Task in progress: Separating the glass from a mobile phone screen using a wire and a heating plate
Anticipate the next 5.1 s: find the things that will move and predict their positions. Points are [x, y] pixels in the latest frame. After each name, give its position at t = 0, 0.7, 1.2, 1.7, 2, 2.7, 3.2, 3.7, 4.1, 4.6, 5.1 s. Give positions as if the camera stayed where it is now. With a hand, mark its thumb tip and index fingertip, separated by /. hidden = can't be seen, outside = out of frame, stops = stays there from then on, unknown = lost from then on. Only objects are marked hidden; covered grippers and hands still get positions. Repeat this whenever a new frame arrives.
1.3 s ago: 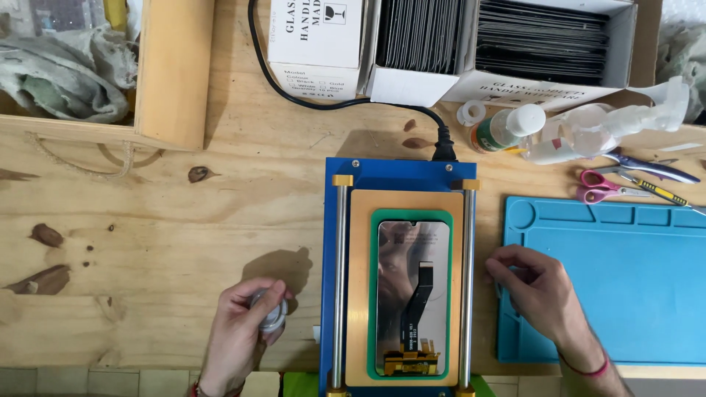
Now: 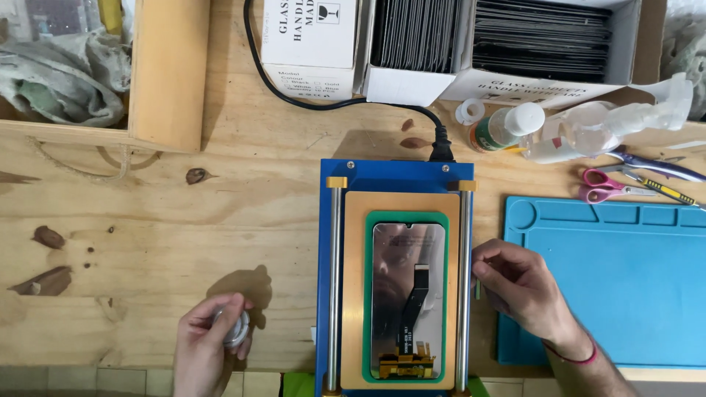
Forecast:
small round wire spool: [234, 328] [247, 315] [266, 309] [286, 299] [294, 297] [296, 312] [289, 324] [274, 341] [258, 357] [245, 367] [235, 373]
thin green stick (wire handle): [478, 289] [482, 309] [488, 323] [497, 339] [505, 344] [516, 334] [509, 315] [500, 298] [490, 286] [482, 282] [481, 286]
left hand: [238, 300]/[247, 305] [251, 289]/[261, 296] [272, 282]/[280, 289] [296, 270]/[304, 281] [298, 269]/[308, 281] [306, 283]/[316, 291] [299, 296]/[307, 305] [282, 315]/[291, 317] [267, 330]/[276, 336] [253, 339]/[264, 349] [243, 344]/[254, 352]
right hand: [475, 267]/[473, 274] [481, 284]/[476, 292] [488, 300]/[482, 306] [495, 314]/[487, 319] [504, 320]/[497, 326] [512, 309]/[508, 317] [508, 293]/[501, 298] [498, 276]/[492, 279] [489, 264]/[484, 271] [481, 263]/[479, 268] [481, 263]/[477, 270]

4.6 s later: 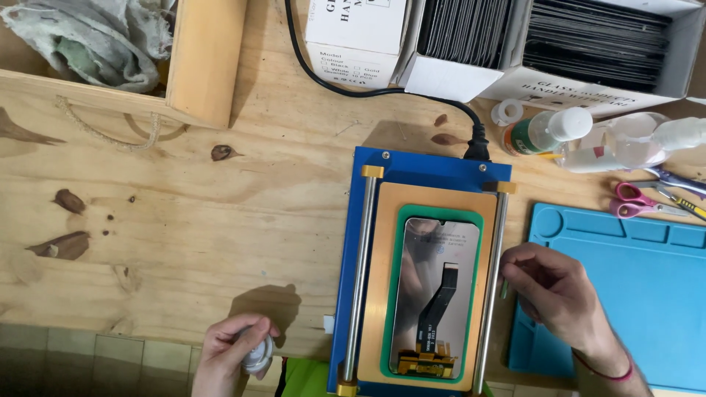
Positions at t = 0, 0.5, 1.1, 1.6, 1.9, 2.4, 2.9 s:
small round wire spool: [256, 351] [245, 355] [241, 307] [274, 297] [281, 291] [301, 289] [317, 287]
thin green stick (wire handle): [504, 289] [506, 292] [501, 298] [501, 308] [504, 318] [514, 332] [521, 343]
left hand: [266, 324]/[276, 334] [254, 327]/[264, 336] [231, 303]/[234, 280] [262, 285]/[256, 268] [283, 281]/[286, 265] [305, 266]/[315, 270] [321, 262]/[330, 271]
right hand: [506, 270]/[502, 274] [508, 270]/[502, 276] [507, 277]/[499, 283] [508, 286]/[499, 293] [511, 295]/[503, 304] [516, 308]/[507, 316] [522, 318]/[513, 326]

